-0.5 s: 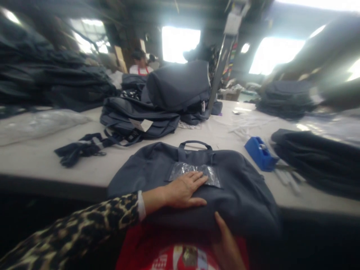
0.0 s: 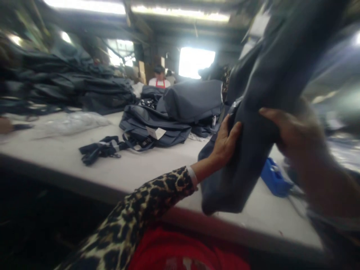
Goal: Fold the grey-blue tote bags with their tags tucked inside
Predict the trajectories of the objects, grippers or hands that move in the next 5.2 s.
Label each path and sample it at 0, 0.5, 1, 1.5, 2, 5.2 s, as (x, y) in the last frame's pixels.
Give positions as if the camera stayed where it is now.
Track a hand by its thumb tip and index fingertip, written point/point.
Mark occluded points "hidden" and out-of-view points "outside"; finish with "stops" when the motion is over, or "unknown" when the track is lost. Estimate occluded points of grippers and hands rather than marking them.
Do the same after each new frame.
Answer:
grey-blue tote bag: (259, 105) (210, 180) (209, 177) (212, 179) (213, 183) (196, 162)
bunch of black and white hang tags: (253, 34) (203, 147) (203, 147) hidden hidden (195, 159)
right hand: (262, 118)/(257, 109) (188, 196)/(182, 188) (235, 194)/(232, 184) (229, 197)/(228, 200) (224, 215)/(220, 208) (205, 166)/(204, 167)

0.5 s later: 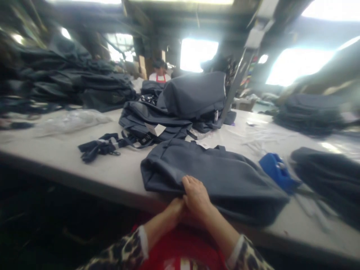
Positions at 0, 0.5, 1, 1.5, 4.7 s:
grey-blue tote bag: (211, 178) (209, 176) (213, 178) (214, 181) (196, 160)
bunch of black and white hang tags: (204, 143) (204, 143) hidden hidden (195, 156)
right hand: (188, 195)/(181, 186) (237, 193)/(234, 183) (231, 197)/(230, 199) (225, 214)/(221, 207) (206, 163)/(205, 164)

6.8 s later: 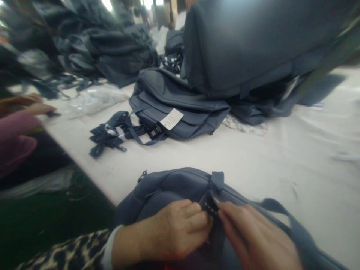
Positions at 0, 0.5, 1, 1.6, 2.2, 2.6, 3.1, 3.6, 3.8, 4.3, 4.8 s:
grey-blue tote bag: (219, 232) (219, 232) (232, 242) outside outside outside outside (269, 267) (264, 269) (241, 240) (218, 221)
bunch of black and white hang tags: (210, 212) (208, 214) (208, 220) (210, 216) (205, 222) (206, 216) (211, 201) (224, 185) hidden hidden hidden
left hand: (205, 233)/(204, 234) (196, 227)/(204, 223) (200, 253)/(207, 229) (199, 245)/(210, 223) (199, 232)/(214, 217) (200, 229)/(215, 214) (206, 214)/(218, 194) (216, 197)/(226, 184) (221, 202)/(231, 187) (232, 228)/(234, 197) (219, 209)/(227, 189)
right hand: (230, 220)/(218, 210) (221, 238)/(213, 226) (274, 208)/(269, 204) (293, 252)/(284, 204) outside outside/(278, 263) (275, 204)/(295, 208) (248, 213)/(245, 190) (239, 237)/(238, 207) outside/(311, 241) outside

